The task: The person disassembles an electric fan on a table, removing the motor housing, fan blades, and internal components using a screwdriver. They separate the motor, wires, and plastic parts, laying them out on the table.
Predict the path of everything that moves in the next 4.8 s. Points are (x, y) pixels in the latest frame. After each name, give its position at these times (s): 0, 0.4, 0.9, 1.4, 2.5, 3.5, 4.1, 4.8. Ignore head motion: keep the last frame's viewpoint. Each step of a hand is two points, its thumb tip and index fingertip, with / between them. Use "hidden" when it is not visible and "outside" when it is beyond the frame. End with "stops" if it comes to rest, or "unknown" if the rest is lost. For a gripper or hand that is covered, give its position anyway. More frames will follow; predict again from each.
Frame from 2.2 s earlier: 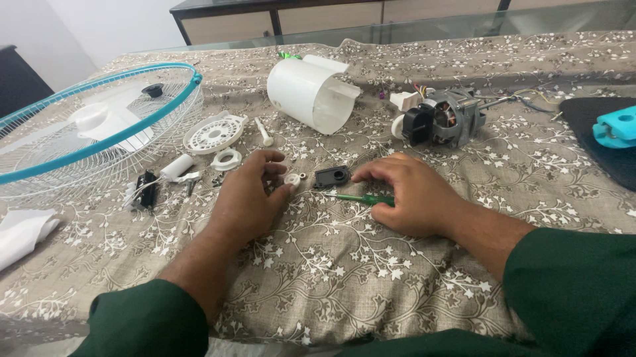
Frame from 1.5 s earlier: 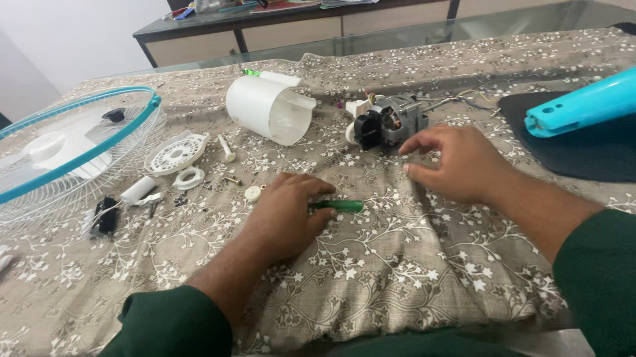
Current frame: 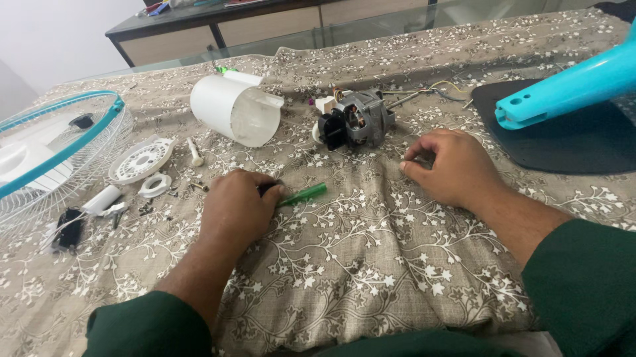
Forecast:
green-handled screwdriver: (296, 197) (297, 194) (291, 198) (289, 199) (283, 199) (265, 209) stops
black plastic gearbox cover: (266, 186) (245, 207) (215, 236) (175, 229) hidden (177, 226) stops
small white plastic gear: (216, 200) (216, 200) (216, 200) (216, 200) (213, 199) hidden (349, 176) (347, 172)
short metal gear shaft: (199, 186) (199, 186) (199, 186) (199, 186) hidden (333, 170) (362, 173) (363, 169)
left hand: (283, 189)/(275, 188) (280, 190)/(274, 194) (234, 242)/(222, 240) (194, 231)/(188, 222) (220, 197)/(207, 190) (348, 171)/(337, 173) (365, 187)/(344, 180) (363, 183)/(342, 180)
right hand: (406, 170)/(414, 163) (404, 173)/(412, 163) (333, 187)/(339, 171) (292, 202)/(301, 193) (289, 201)/(300, 191) (353, 181)/(334, 158) (376, 168)/(379, 163) (375, 173)/(378, 163)

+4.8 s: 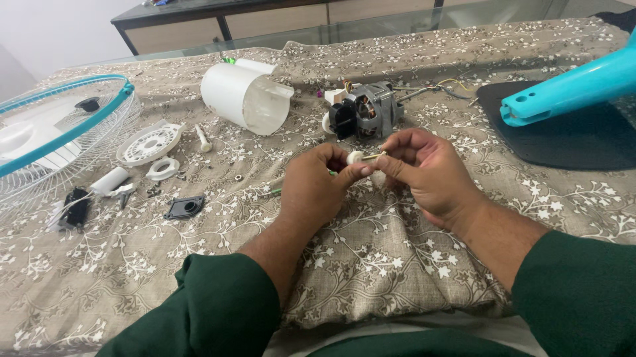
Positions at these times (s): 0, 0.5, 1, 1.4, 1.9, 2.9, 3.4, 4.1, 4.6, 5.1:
green-handled screwdriver: (274, 192) (274, 192) (274, 192) (274, 192) (274, 192) (274, 192) (277, 182) (281, 166) (133, 189) (139, 213)
small white plastic gear: (355, 159) (354, 158) (364, 156) (368, 158) (368, 160) (368, 163) (372, 160) (370, 161) (368, 164) (358, 170)
left hand: (370, 171)/(349, 168) (364, 167)/(348, 163) (359, 163)/(356, 157) (363, 165)/(359, 161) (363, 166)/(359, 160) (365, 168)/(364, 158) (345, 159)/(341, 149) (279, 171)/(281, 169) (142, 194)/(132, 183) (177, 214)/(164, 198)
right hand: (383, 161)/(385, 151) (372, 173)/(378, 167) (371, 175)/(375, 150) (367, 169)/(367, 155) (369, 169)/(366, 157) (371, 170)/(370, 159) (375, 163)/(374, 154) (374, 165)/(372, 157) (371, 169)/(371, 159) (361, 176)/(364, 168)

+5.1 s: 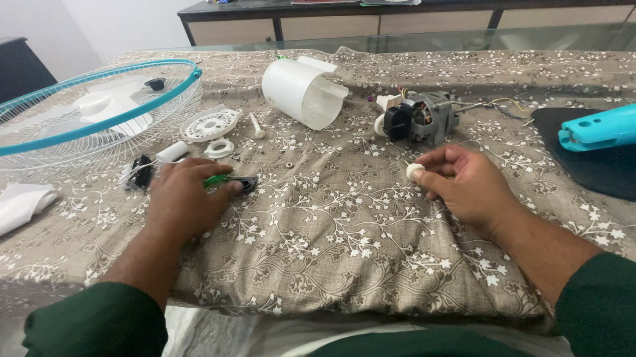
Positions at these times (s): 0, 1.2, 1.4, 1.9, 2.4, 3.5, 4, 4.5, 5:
black plastic gearbox cover: (243, 184) (410, 155) (417, 159) (421, 162) (421, 167) (417, 167) (373, 152) hidden hidden
small white plastic gear: (415, 172) (425, 168) (424, 166) (425, 166) (420, 165) (427, 166) (436, 145) (408, 122) (404, 123)
short metal gear shaft: hidden (417, 157) hidden hidden hidden hidden (426, 136) hidden hidden
left hand: (239, 188)/(228, 173) (406, 164)/(407, 159) (409, 169)/(408, 163) (414, 171)/(412, 167) (416, 162)/(412, 170) (414, 174)/(408, 171) (370, 150)/(363, 140) (370, 162)/(359, 142) (394, 136)/(388, 107)
right hand: (417, 178)/(420, 171) (432, 172)/(433, 165) (429, 171)/(431, 163) (427, 171)/(424, 158) (429, 171)/(424, 165) (425, 177)/(432, 163) (437, 151)/(442, 143) (405, 131)/(421, 121) (406, 132)/(417, 124)

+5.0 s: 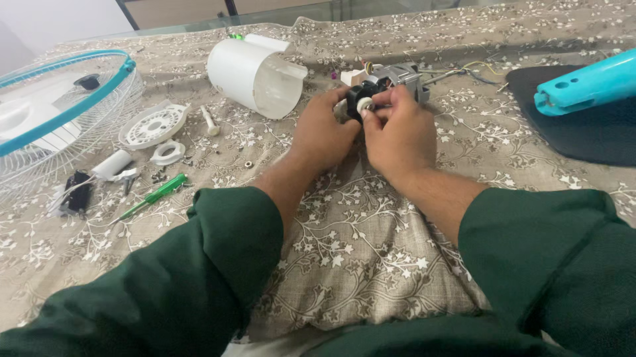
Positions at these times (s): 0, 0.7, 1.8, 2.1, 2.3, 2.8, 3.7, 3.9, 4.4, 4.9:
small white plastic gear: (365, 105) (396, 110) (396, 107) (387, 111) (385, 113) (382, 112) stops
left hand: (356, 121)/(347, 88) (376, 133)/(367, 105) (376, 131)/(366, 107) (381, 130)/(364, 105) (380, 128)/(364, 102) (369, 120)/(356, 91) (370, 121)/(359, 90) (373, 121)/(359, 95) (367, 122)/(354, 102) (353, 110)/(352, 104)
right hand: (367, 115)/(379, 105) (398, 112)/(401, 108) (397, 116)/(403, 107) (392, 118)/(393, 108) (388, 120)/(391, 115) (386, 125)/(391, 116) (382, 124)/(381, 118) (383, 116)/(381, 113) stops

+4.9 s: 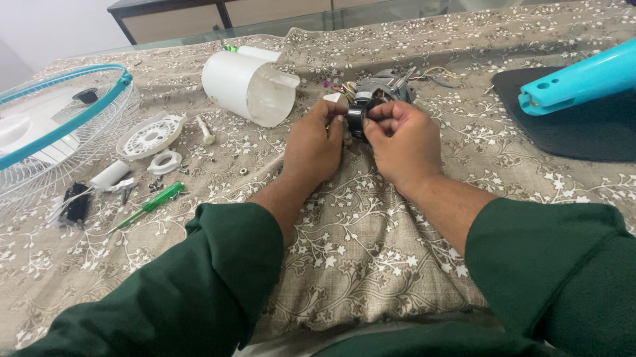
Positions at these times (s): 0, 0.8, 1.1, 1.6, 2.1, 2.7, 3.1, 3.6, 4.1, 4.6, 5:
small white plastic gear: (365, 117) (365, 115) (366, 115) (371, 115) (376, 114) (404, 126) (401, 137) (388, 152) (366, 164) (408, 142) (441, 125)
grey fan motor with black gearbox: (378, 95) (377, 96) (377, 96) (377, 97) (381, 98) (381, 104) (373, 106) (370, 111) stops
left hand: (340, 118)/(339, 112) (358, 126)/(344, 112) (361, 124)/(346, 112) (360, 123)/(345, 113) (348, 117)/(342, 107) (374, 139)/(340, 108) (337, 127)/(313, 111) (382, 158)/(376, 151) (375, 168)/(367, 155) (375, 171)/(372, 176) (377, 175)/(345, 149)
right hand: (365, 121)/(370, 120) (367, 123)/(372, 123) (368, 121)/(375, 123) (369, 123)/(374, 124) (383, 121)/(388, 121) (409, 134)/(416, 123) (410, 145)/(416, 133) (396, 157)/(398, 150) (382, 176)/(380, 170) (377, 182)/(384, 176) (375, 187)/(369, 172)

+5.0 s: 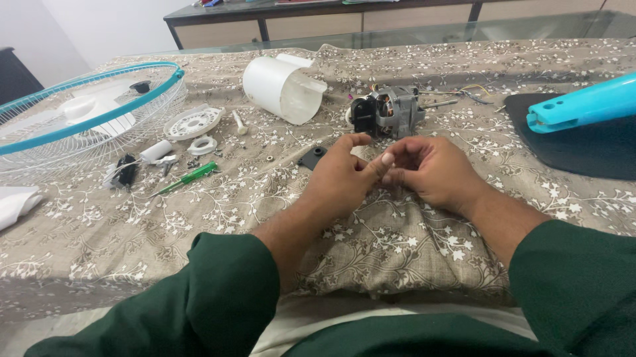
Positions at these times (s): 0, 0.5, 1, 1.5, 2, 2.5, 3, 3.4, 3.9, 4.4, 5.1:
small white plastic gear: (450, 126) (489, 111) (516, 126) (517, 124) (518, 125) (511, 127) (399, 126) (376, 122) (378, 122) (387, 121) (397, 121)
grey fan motor with black gearbox: (387, 112) (387, 112) (390, 109) (409, 110) (419, 114) (396, 115) (390, 109) (385, 107) (389, 107) (392, 108) (396, 110)
left hand: (389, 160)/(363, 140) (354, 132)/(339, 125) (364, 124)/(353, 99) (389, 138)/(365, 105) (401, 144)/(387, 111) (373, 139)/(357, 118) (368, 136)/(354, 109) (363, 141)/(353, 108) (365, 143)/(357, 113) (370, 147)/(363, 121) (370, 148)/(367, 122)
right hand: (387, 174)/(383, 161) (478, 118)/(497, 113) (502, 130)/(523, 129) (502, 126)/(520, 127) (502, 127)/(521, 129) (496, 134)/(513, 125) (393, 135)/(398, 126) (370, 127)/(374, 120) (373, 125)/(377, 118) (384, 126)/(388, 110) (398, 122)/(403, 126)

